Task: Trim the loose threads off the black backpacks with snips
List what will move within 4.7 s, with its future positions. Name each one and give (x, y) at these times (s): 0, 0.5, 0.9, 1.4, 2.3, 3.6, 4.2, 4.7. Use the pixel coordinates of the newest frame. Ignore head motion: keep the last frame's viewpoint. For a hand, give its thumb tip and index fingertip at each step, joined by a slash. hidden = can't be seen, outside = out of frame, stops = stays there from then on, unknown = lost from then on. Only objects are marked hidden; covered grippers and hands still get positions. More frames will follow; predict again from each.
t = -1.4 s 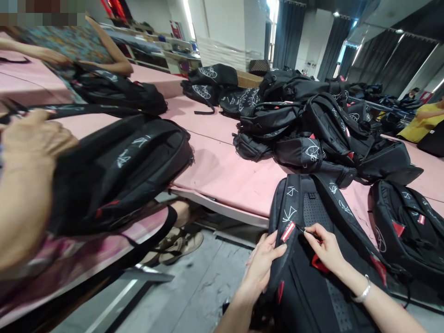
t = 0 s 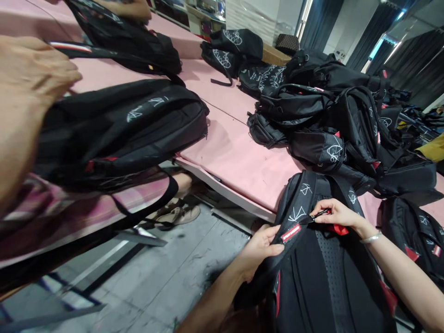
black backpack with white doodles: (326, 261) (322, 260) (321, 262) (321, 260) (322, 255) (325, 266) (339, 281) (339, 282)
red-handled thread snips: (322, 216) (312, 219) (304, 224) (310, 207) (311, 213) (311, 228) (330, 251) (330, 251)
left hand: (288, 250)/(296, 229) (287, 251)/(294, 229) (289, 250)/(296, 231) (282, 238)/(290, 224) (283, 232)/(292, 229) (293, 232)/(303, 222) (314, 241)/(319, 224) (319, 244)/(322, 228)
right hand: (315, 221)/(312, 219) (306, 227)/(303, 225) (301, 233)/(298, 228) (311, 211)/(306, 204) (311, 216)/(305, 212) (316, 229)/(309, 223) (336, 259)/(329, 245) (338, 259)/(331, 245)

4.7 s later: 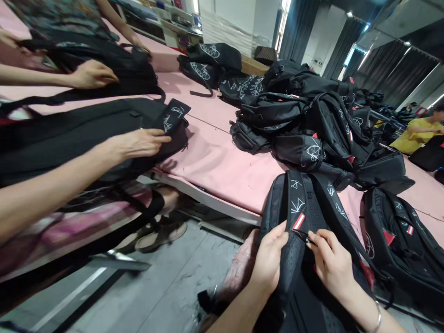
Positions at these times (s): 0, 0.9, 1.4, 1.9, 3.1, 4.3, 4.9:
black backpack with white doodles: (312, 264) (313, 248) (322, 252) (319, 249) (309, 246) (308, 251) (307, 254)
red-handled thread snips: (307, 240) (359, 243) (380, 250) hidden (356, 208) (299, 216) (289, 214)
left hand: (293, 233)/(298, 219) (253, 236)/(256, 218) (264, 215)/(264, 208) (262, 186)/(262, 191) (277, 178)/(281, 173) (273, 213)/(271, 217) (270, 208)/(267, 213)
right hand: (315, 245)/(308, 234) (351, 241)/(353, 230) (365, 231)/(356, 234) unknown

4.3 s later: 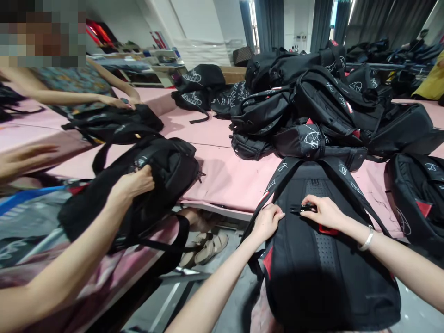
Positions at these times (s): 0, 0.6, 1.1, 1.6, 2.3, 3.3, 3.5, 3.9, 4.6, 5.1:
black backpack with white doodles: (326, 242) (325, 247) (321, 235) (327, 228) (382, 260) (410, 290) (414, 292) (415, 295) (410, 299) (381, 282)
red-handled thread snips: (308, 211) (297, 211) (335, 177) (336, 172) (406, 205) outside outside outside outside (439, 261)
left hand: (283, 213)/(282, 217) (278, 209)/(277, 214) (286, 183)/(291, 172) (316, 190)/(310, 184) (354, 263)/(356, 256) (388, 308)/(405, 306) (397, 317)/(410, 312) (400, 316)/(410, 311) (382, 294)/(386, 289) (364, 243)/(362, 246)
right hand: (302, 212)/(303, 208) (291, 216)/(293, 214) (331, 172)/(331, 172) (333, 169)/(328, 171) (370, 193)/(358, 200) (399, 248)/(408, 249) (395, 254)/(404, 252) (392, 250)/(408, 261) (416, 221)/(395, 234) (388, 210)/(388, 220)

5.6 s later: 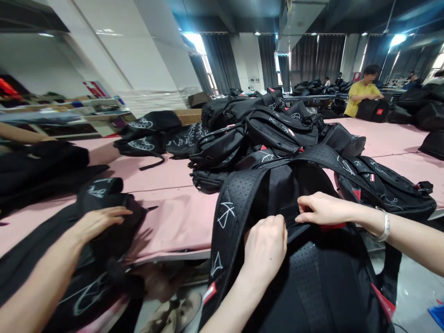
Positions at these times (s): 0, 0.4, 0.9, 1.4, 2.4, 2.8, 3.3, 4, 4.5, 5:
black backpack with white doodles: (302, 250) (300, 249) (298, 249) (295, 248) (298, 246) (296, 246) (297, 247) (298, 246) (293, 248) (293, 246)
red-handled thread snips: (330, 224) (328, 225) (324, 223) (316, 248) (316, 248) (316, 251) (315, 249) (313, 240) (311, 202) (301, 199)
left hand: (280, 225)/(282, 231) (280, 226)/(282, 231) (280, 226)/(282, 228) (281, 230)/(290, 225) (281, 218)/(278, 228) (293, 217)/(297, 221) (290, 204)/(292, 209) (297, 207)/(297, 213) (282, 211)/(282, 213) (281, 211)/(280, 214)
right hand: (296, 220)/(304, 218) (297, 222)/(303, 219) (296, 213)/(300, 210) (311, 227)/(315, 236) (310, 227)/(319, 235) (309, 229)/(316, 236) (309, 228)/(317, 235) (311, 221)/(313, 230) (306, 208)/(305, 206) (299, 201)/(299, 201)

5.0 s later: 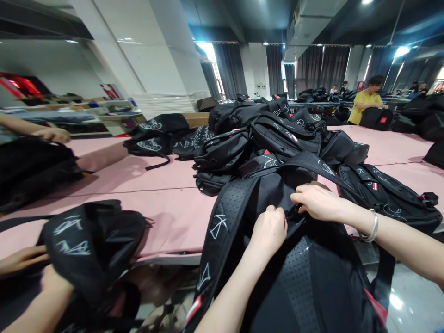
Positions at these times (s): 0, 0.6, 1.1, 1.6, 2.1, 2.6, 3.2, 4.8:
black backpack with white doodles: (293, 254) (294, 253) (279, 239) (274, 207) (274, 210) (256, 199) (259, 195) (266, 182)
red-handled thread snips: (302, 206) (298, 206) (377, 231) (330, 238) (330, 237) (283, 267) (291, 260) (290, 262)
left hand: (282, 217)/(281, 221) (280, 215)/(280, 217) (274, 207)/(275, 208) (262, 201)/(269, 202) (264, 205)/(268, 208) (195, 238)/(183, 230) (268, 232)/(249, 223) (268, 222)/(248, 212)
right hand: (301, 208)/(300, 207) (298, 204)/(298, 206) (355, 226)/(352, 219) (334, 237)/(325, 212) (338, 239)/(324, 218) (287, 257)/(279, 253) (291, 250)/(282, 245) (291, 249)/(284, 256)

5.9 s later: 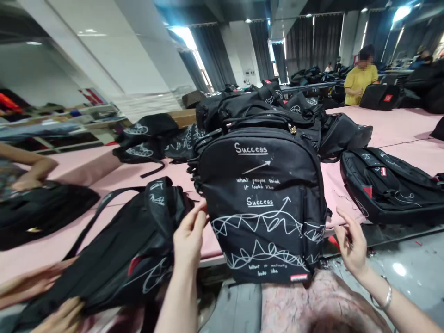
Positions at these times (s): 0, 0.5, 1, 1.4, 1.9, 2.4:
black backpack with white doodles: (262, 202) (249, 207) (215, 215) (228, 203) (233, 197) (259, 188)
red-handled thread snips: (336, 236) (301, 277) (256, 329) (269, 284) (271, 273) (292, 276)
left hand: (212, 213)/(210, 202) (224, 228)/(207, 221) (236, 286)/(221, 274) (244, 254)/(230, 249) (256, 242)/(237, 239) (265, 234)/(253, 233)
right hand: (335, 231)/(333, 215) (289, 266)/(283, 244) (257, 307)/(236, 310) (285, 269)/(268, 267) (280, 260)/(269, 264) (302, 269)/(283, 262)

